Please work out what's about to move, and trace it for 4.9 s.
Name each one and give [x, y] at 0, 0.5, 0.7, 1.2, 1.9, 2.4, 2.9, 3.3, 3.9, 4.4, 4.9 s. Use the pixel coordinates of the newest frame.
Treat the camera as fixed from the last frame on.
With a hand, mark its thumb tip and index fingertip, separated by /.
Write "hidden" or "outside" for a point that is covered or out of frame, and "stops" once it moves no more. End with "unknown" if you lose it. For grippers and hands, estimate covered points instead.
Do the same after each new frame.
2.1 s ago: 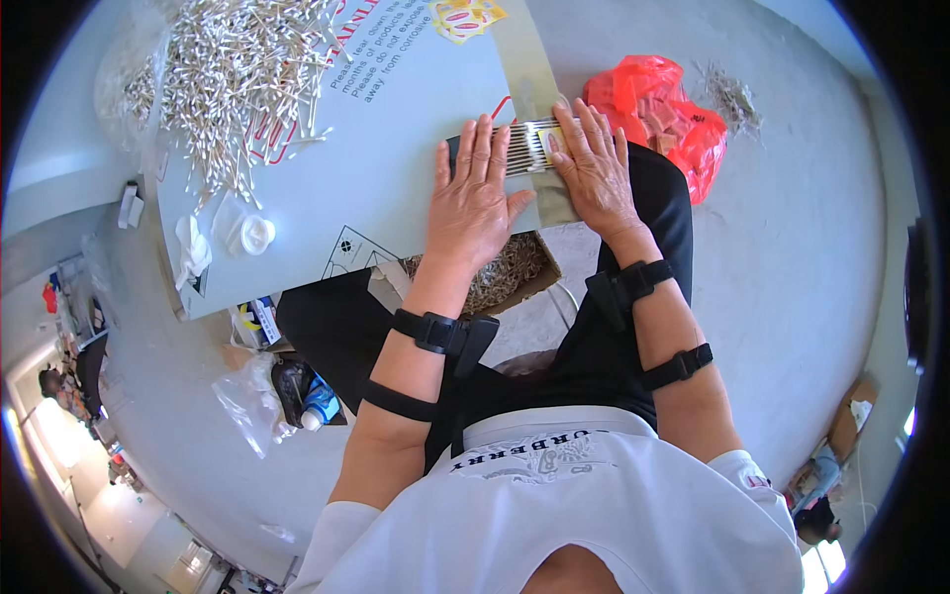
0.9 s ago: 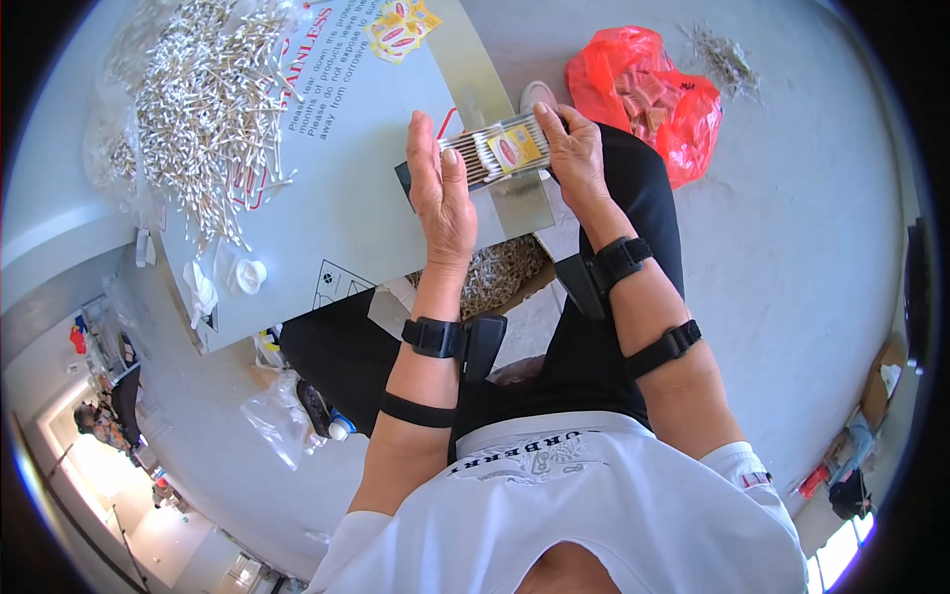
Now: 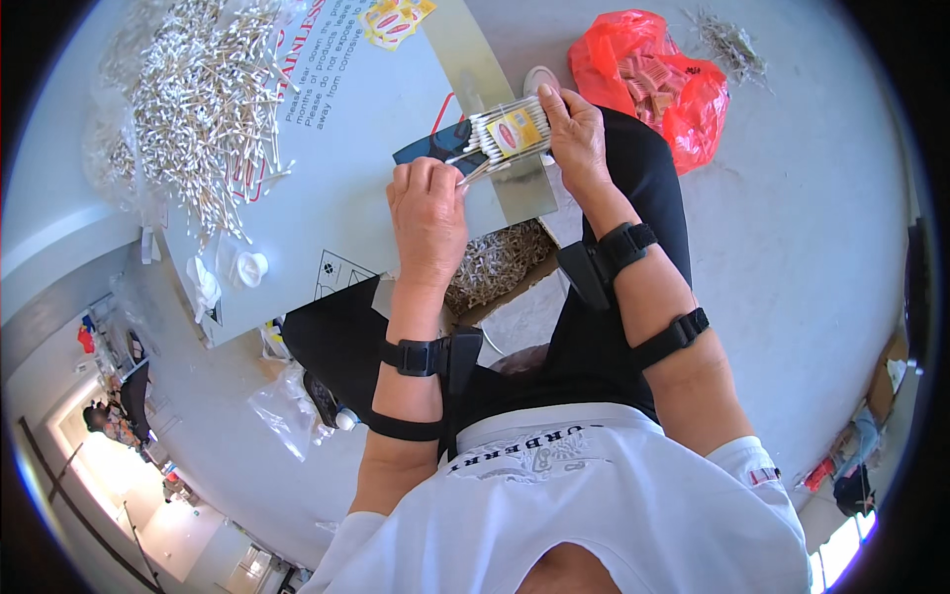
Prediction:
single cotton swab: [478, 171] [480, 170] [476, 171] [466, 174] [455, 178] hidden hidden hidden hidden hidden hidden
left hand: [461, 189]/[457, 178] [451, 174]/[454, 163] [440, 155]/[412, 128] [452, 119]/[435, 96] [430, 196]/[425, 196] [455, 130]/[427, 101] [536, 145]/[484, 93] [508, 145]/[461, 95] unknown

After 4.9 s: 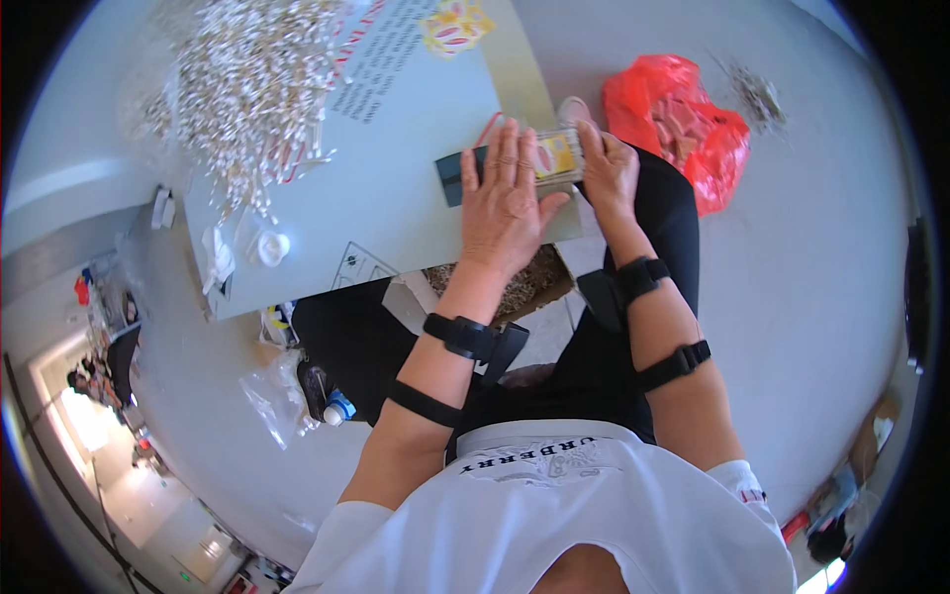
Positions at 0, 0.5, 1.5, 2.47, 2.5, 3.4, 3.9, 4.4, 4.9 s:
bunch of cotton swabs: hidden hidden [365, 160] [386, 172] [387, 172] [414, 195] stops
left hand: [560, 194]/[527, 130] [331, 177]/[313, 155] [366, 181]/[357, 177] [387, 199]/[371, 168] [392, 201]/[374, 169] [380, 160]/[367, 139] [386, 163]/[367, 145] [391, 160]/[360, 126] [388, 161]/[370, 136]
right hand: [580, 123]/[581, 142] [572, 140]/[577, 125] [418, 192]/[415, 180] [416, 121]/[406, 106] [420, 124]/[410, 108] [374, 113]/[363, 100] [362, 103]/[363, 95] [360, 80]/[367, 69] [404, 124]/[403, 119]

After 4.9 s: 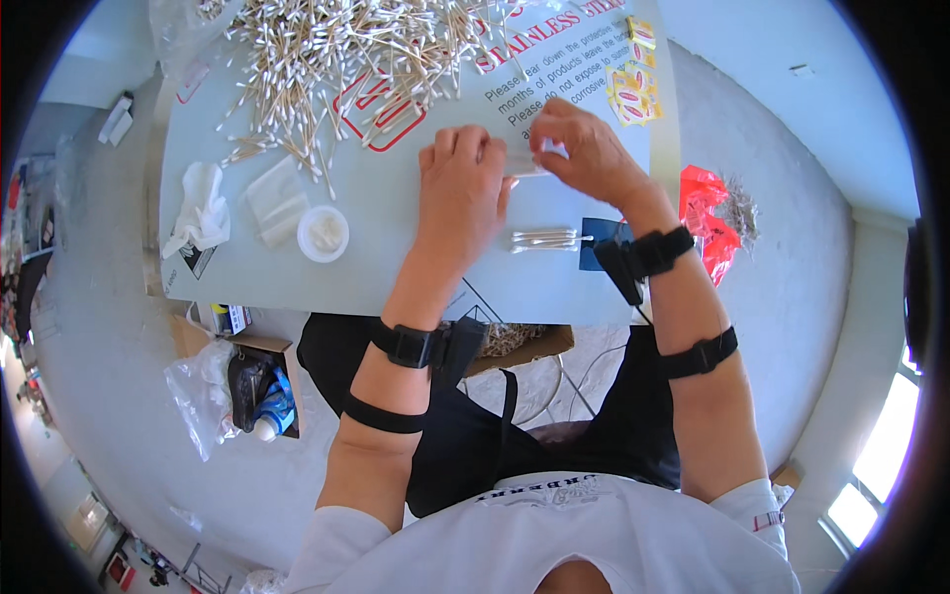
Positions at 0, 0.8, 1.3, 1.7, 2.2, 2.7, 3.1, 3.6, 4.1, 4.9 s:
bunch of cotton swabs: [543, 239] [544, 231] [540, 232] [542, 226] [536, 218] [538, 221] [558, 223] [587, 234] [582, 231] [582, 227]
left hand: [502, 184]/[504, 148] [521, 214]/[524, 202] [508, 208]/[513, 194] [540, 222]/[531, 153] [529, 235]/[505, 166] [531, 242]/[513, 175] [522, 185]/[501, 146] [571, 227]/[570, 172] [587, 250]/[571, 185] [587, 250]/[570, 183]
right hand: [540, 154]/[542, 148] [501, 33]/[525, 33] [543, 135]/[550, 132] [599, 174]/[603, 168] [549, 132]/[557, 100] [541, 188]/[540, 181] [591, 189]/[582, 162] [599, 229]/[595, 214] [596, 209]/[598, 205] [601, 218]/[606, 212]

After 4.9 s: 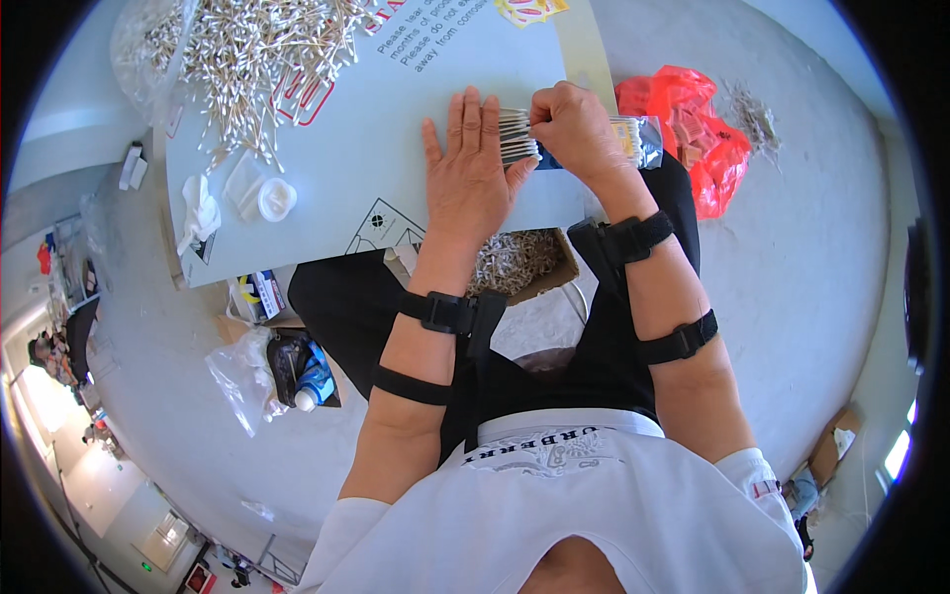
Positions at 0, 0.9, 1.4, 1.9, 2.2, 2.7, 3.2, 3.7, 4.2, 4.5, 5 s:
clear swab packet with yellow label: [629, 141] [629, 141] [629, 141] [629, 141] [629, 141] [629, 141] [629, 141] [629, 141] [629, 141] [629, 141] [606, 143]
bunch of cotton swabs: [508, 137] [500, 142] [507, 146] [506, 144] [510, 141] [510, 139] [518, 145] [520, 144] [527, 149] [529, 146] [536, 144]
left hand: [530, 160]/[487, 99] [472, 142]/[467, 110] [470, 125]/[431, 91] [482, 149]/[462, 101] [525, 170]/[494, 102] [507, 149]/[464, 92] [486, 113]/[468, 82] [515, 170]/[499, 106] [543, 186]/[511, 119] [536, 185]/[511, 120] [540, 186]/[523, 119]
right hand: [537, 125]/[540, 118] [536, 127]/[543, 124] [548, 114]/[545, 92] [541, 148]/[536, 125] [546, 159]/[544, 158] [551, 128]/[545, 117] [540, 114]/[540, 91] [543, 157]/[532, 116] [541, 181]/[537, 128] [547, 169]/[541, 125] [604, 139]/[611, 100]

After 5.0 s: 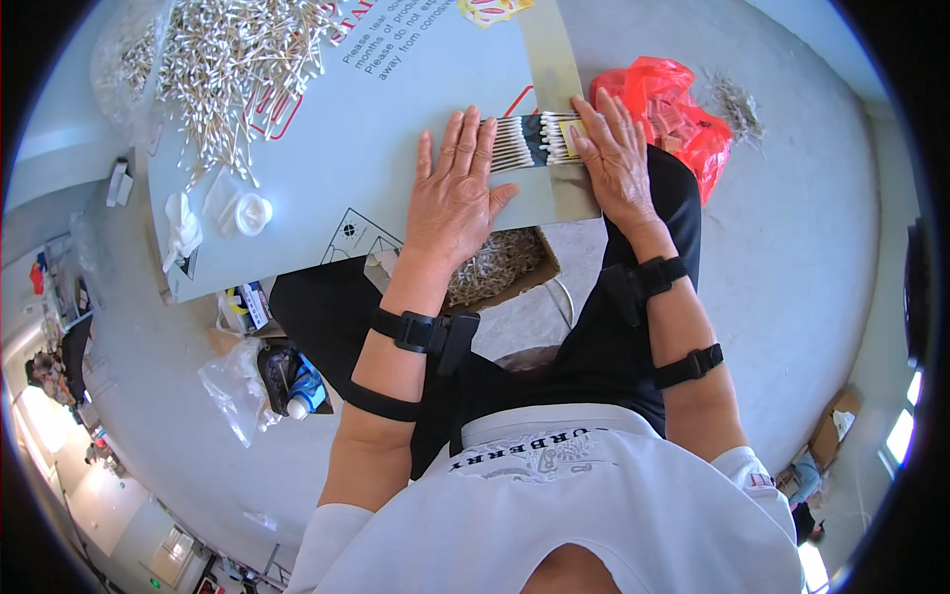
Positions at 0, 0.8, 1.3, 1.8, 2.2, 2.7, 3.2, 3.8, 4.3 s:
bunch of cotton swabs: [505, 144] [545, 139] [566, 136] [549, 142] [551, 141] hidden hidden hidden hidden
single cotton swab: hidden hidden hidden [553, 197] [502, 169] [546, 164] hidden hidden hidden
left hand: [511, 186]/[489, 120] [525, 123]/[496, 82] [557, 123]/[528, 82] [531, 203]/[532, 195] [476, 178]/[473, 174] [522, 167]/[520, 161] [548, 140]/[512, 97] [533, 139]/[501, 100] [527, 112]/[498, 81]
right hand: [574, 134]/[580, 95] [602, 103]/[580, 110] [596, 101]/[590, 123] [595, 103]/[588, 124] [594, 102]/[581, 117] unknown

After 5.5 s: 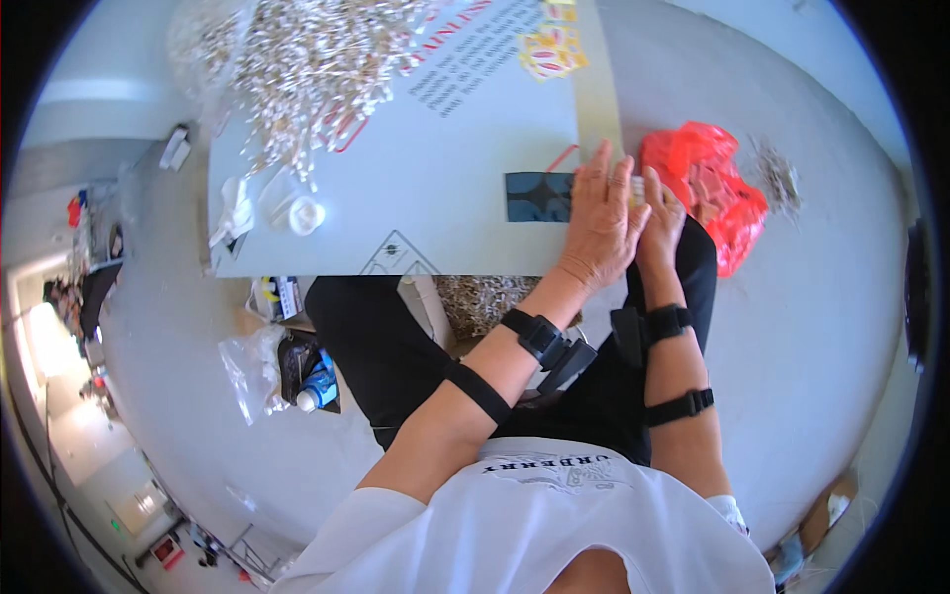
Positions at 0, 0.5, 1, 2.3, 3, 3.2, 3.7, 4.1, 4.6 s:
clear swab packet with yellow label: [632, 192] [603, 192] [588, 196] stops
bunch of cotton swabs: hidden [341, 123] [416, 142] [454, 168] [464, 171] [480, 180] [480, 184] [482, 185] [473, 180]
left hand: [643, 205]/[627, 154] [379, 133]/[351, 113] [428, 186]/[404, 151] [443, 189]/[434, 167] [468, 191]/[448, 170] [478, 192]/[466, 172] [471, 193]/[467, 175] [470, 196]/[464, 181] [470, 195]/[450, 152]
right hand: [650, 166]/[634, 188] [613, 164]/[619, 151] [451, 167]/[453, 119] [466, 136]/[470, 130] [482, 146]/[479, 132] [480, 145]/[476, 134] [469, 150]/[480, 137] [463, 117]/[469, 105] [431, 112]/[445, 99]

